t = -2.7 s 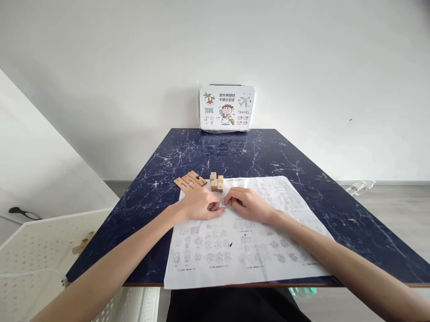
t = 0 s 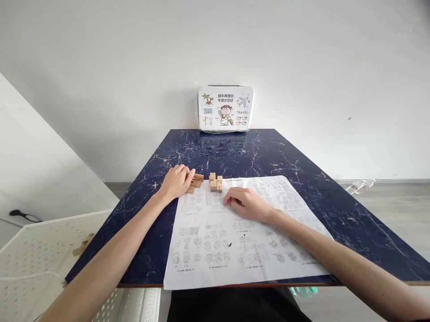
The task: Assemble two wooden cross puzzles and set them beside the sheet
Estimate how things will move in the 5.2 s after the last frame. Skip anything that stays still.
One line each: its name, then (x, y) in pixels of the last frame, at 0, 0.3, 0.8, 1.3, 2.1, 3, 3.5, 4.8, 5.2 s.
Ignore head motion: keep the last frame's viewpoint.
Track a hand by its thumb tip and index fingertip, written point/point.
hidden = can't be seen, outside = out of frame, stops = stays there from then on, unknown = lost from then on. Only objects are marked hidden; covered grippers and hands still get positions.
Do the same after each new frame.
flat wooden puzzle piece with closed slot: (190, 190) (191, 190) (191, 189) (191, 190) hidden (205, 200) (218, 209) (224, 202) (241, 189)
flat notched wooden puzzle piece: (196, 183) (197, 182) (198, 182) (199, 182) (201, 183) (213, 190) (228, 202) (218, 189) (216, 213)
flat notched wooden puzzle piece: (198, 177) (200, 178) hidden hidden (200, 177) hidden hidden (214, 179) (220, 190)
left hand: (194, 171)/(190, 179) (195, 172)/(190, 182) (196, 172)/(190, 184) (197, 172)/(189, 185) (197, 173)/(190, 185) (207, 178)/(199, 195) (221, 188)/(212, 205) (211, 176)/(207, 190) (218, 185)/(214, 198)
right hand: (234, 200)/(226, 207) (233, 200)/(226, 207) (233, 200)/(226, 207) (233, 200)/(226, 207) (233, 200)/(226, 207) (229, 207)/(223, 210) (223, 215)/(225, 215) (232, 191)/(237, 204) (246, 178)/(248, 188)

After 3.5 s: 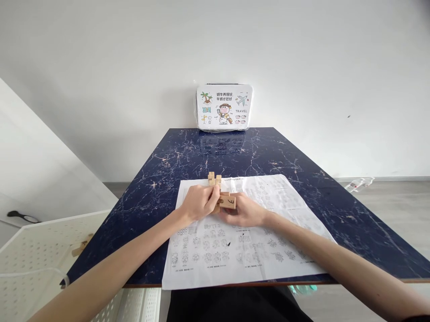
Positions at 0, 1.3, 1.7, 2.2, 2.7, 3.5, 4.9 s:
flat wooden puzzle piece with closed slot: (217, 208) (223, 202) (240, 188) (235, 185) (234, 184) (234, 184) (235, 172)
flat notched wooden puzzle piece: (227, 201) (217, 188) (215, 213) (209, 219) (209, 219) (215, 219) (222, 184)
flat notched wooden puzzle piece: hidden (213, 179) (219, 189) (215, 185) (214, 202) (223, 204) (223, 204)
left hand: (219, 187)/(210, 205) (209, 176)/(206, 190) (216, 185)/(213, 197) (215, 183)/(221, 185) (223, 199)/(230, 191) (223, 227)/(208, 216) (226, 188)/(231, 185)
right hand: (222, 215)/(224, 215) (230, 191)/(235, 203) (245, 178)/(247, 187) (242, 176)/(244, 187) (242, 176)/(242, 187) (241, 175)/(242, 186) (240, 174)/(238, 176)

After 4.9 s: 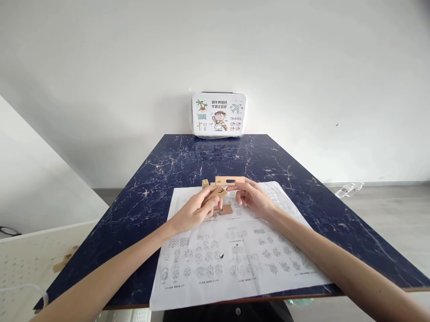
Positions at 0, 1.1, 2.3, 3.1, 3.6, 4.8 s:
flat wooden puzzle piece with closed slot: (230, 181) (220, 185) (213, 194) (223, 182) stops
flat notched wooden puzzle piece: (216, 194) (208, 192) (206, 193) (210, 194) (210, 195) (215, 197)
left hand: (220, 198)/(225, 195) (215, 192)/(219, 196) (208, 197)/(214, 195) (214, 193)/(214, 204) (214, 194)/(217, 202) (218, 197)/(218, 205)
right hand: (235, 184)/(232, 185) (226, 198)/(218, 180) (221, 208)/(208, 190) (230, 193)/(224, 176) (231, 195)/(222, 179) (231, 190)/(224, 178)

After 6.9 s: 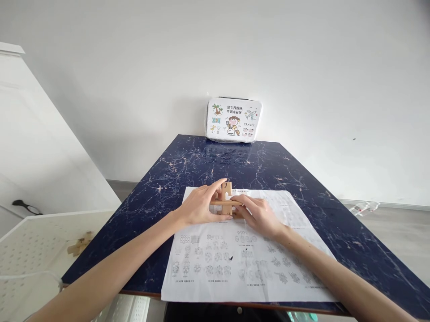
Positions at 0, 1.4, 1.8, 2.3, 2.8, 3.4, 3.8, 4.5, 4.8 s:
flat wooden puzzle piece with closed slot: (225, 203) (221, 193) (217, 185) (222, 192) (225, 199) stops
flat notched wooden puzzle piece: (227, 198) (221, 191) (216, 182) (222, 190) (226, 197) stops
flat notched wooden puzzle piece: (232, 215) (227, 215) (228, 212) (242, 187) (239, 196) (239, 195) (238, 197) stops
left hand: (232, 220)/(229, 179) (228, 208)/(218, 174) (225, 196)/(211, 170) (231, 207)/(220, 177) (234, 216)/(227, 185) (234, 215)/(225, 185) stops
right hand: (238, 205)/(231, 202) (232, 210)/(233, 205) (229, 215)/(232, 212) (245, 191)/(245, 191) (241, 196)/(238, 196) (242, 194)/(240, 194) (244, 192)/(242, 194) (243, 194)/(246, 198) (242, 197)/(243, 191)

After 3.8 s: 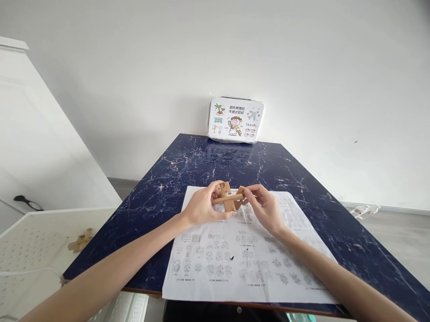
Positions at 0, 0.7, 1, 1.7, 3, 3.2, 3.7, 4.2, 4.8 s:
flat notched wooden puzzle piece: (240, 197) (240, 199) (240, 199) (242, 199) (242, 203) (240, 202) (236, 203) (235, 207) (233, 203)
left hand: (236, 215)/(227, 184) (234, 214)/(226, 183) (233, 215)/(224, 183) (233, 219)/(226, 185) (235, 219)/(230, 190) (235, 216)/(229, 187) (236, 221)/(234, 195) (235, 222)/(234, 190) (238, 217)/(233, 181)
right hand: (246, 192)/(244, 194) (245, 194)/(247, 198) (244, 197)/(244, 191) (241, 200)/(239, 191) (241, 205)/(239, 195) (240, 205)/(240, 195) (236, 213)/(234, 200) (234, 215)/(232, 204) (241, 213)/(240, 189)

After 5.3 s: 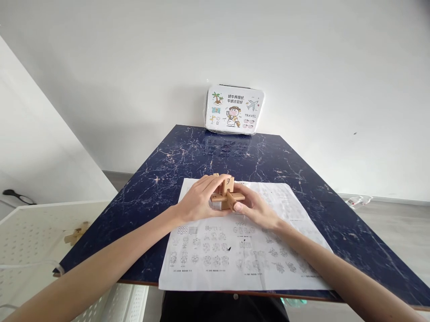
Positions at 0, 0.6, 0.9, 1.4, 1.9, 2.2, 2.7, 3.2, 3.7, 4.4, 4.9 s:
flat wooden puzzle piece with closed slot: (227, 197) (241, 180) (253, 175) (258, 178) (248, 181) (257, 177) stops
flat notched wooden puzzle piece: (228, 191) (242, 179) (254, 173) (258, 175) (254, 173) (257, 177) stops
flat notched wooden puzzle piece: (230, 201) (243, 182) (254, 177) (259, 179) stops
bunch of chunky wooden puzzle blocks: (214, 184) (214, 184) (214, 184) (214, 187) (217, 193) stops
left hand: (232, 212)/(233, 177) (232, 206)/(229, 168) (224, 197)/(223, 174) (223, 200)/(227, 181) (222, 201)/(230, 190) (223, 201)/(230, 189) (222, 201)/(230, 189) (222, 201)/(230, 190) (222, 200)/(230, 190) (228, 206)/(227, 178) (227, 207)/(227, 176)
right hand: (234, 206)/(224, 185) (246, 183)/(244, 171) (251, 180)/(257, 166) (257, 178)/(258, 171) (251, 181)/(247, 180) (233, 201)/(232, 200) (234, 202)/(236, 205) (233, 202)/(236, 206) (233, 202)/(236, 207) (230, 202)/(229, 198) (230, 204)/(226, 192)

